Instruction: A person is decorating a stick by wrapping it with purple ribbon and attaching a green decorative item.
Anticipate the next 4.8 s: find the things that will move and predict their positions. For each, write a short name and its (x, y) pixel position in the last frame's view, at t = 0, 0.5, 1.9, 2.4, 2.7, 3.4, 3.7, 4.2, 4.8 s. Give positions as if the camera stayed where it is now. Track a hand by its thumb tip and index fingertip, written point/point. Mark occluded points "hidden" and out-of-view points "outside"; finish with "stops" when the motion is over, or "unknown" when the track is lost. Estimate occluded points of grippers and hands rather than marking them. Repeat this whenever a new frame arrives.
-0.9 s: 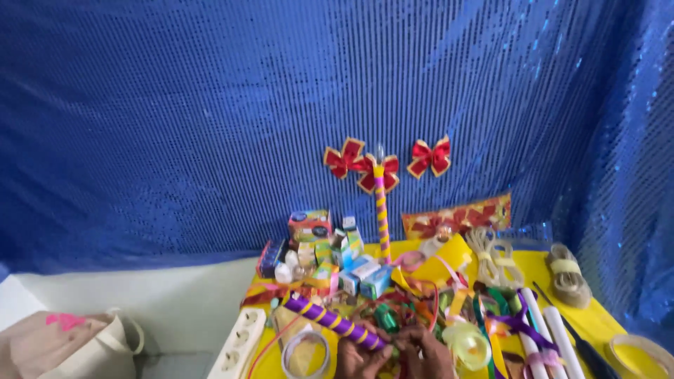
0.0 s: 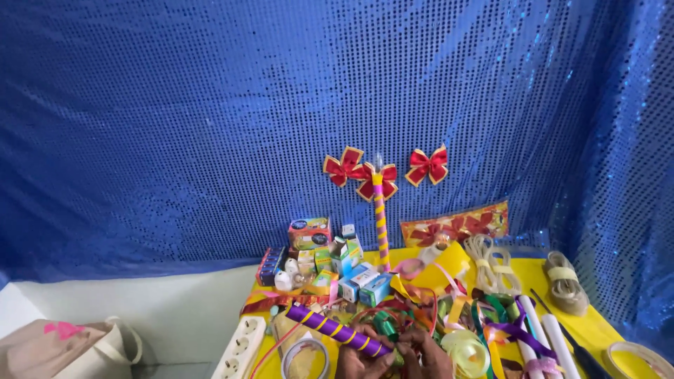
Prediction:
purple stick with yellow spiral ribbon: (335, 330) (319, 331) (331, 341) (333, 328) stops
small pale green decorative piece: (397, 358) (387, 349) (395, 353) stops
left hand: (393, 354)/(375, 337) (378, 343)/(359, 332) (387, 354)/(372, 342) (387, 348)/(376, 329) (391, 354)/(374, 336) (388, 352)/(372, 335) (391, 354)/(379, 336) (385, 345)/(380, 341) (381, 354)/(372, 331)
right hand: (402, 342)/(402, 344) (403, 346)/(406, 328) (403, 349)/(402, 350) (407, 345)/(407, 342) (400, 347)/(402, 345) (396, 348)/(397, 342) (402, 344)/(403, 346) (405, 345)/(402, 342) (396, 351)/(398, 340)

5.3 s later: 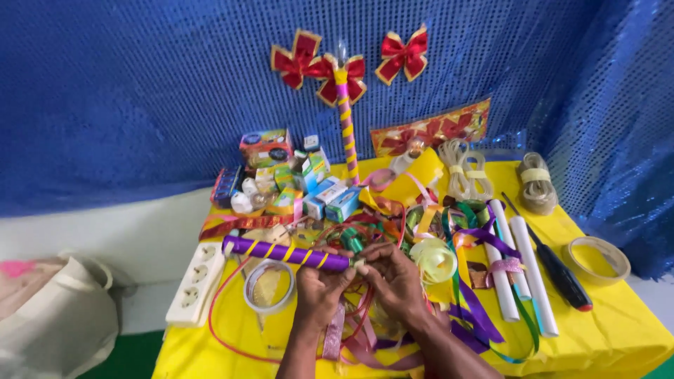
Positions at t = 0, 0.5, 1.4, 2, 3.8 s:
purple stick with yellow spiral ribbon: (286, 254) (269, 259) (279, 256) (293, 188) (282, 227)
small pale green decorative piece: (358, 266) (344, 261) (349, 269) (360, 212) (358, 228)
left hand: (352, 270)/(340, 255) (338, 264)/(320, 253) (344, 269)/(327, 259) (352, 208)/(343, 205) (342, 216)/(331, 208)
right hand: (360, 269)/(366, 260) (361, 272)/(363, 268) (340, 284)/(349, 261) (359, 221)/(360, 210) (355, 240)/(365, 206)

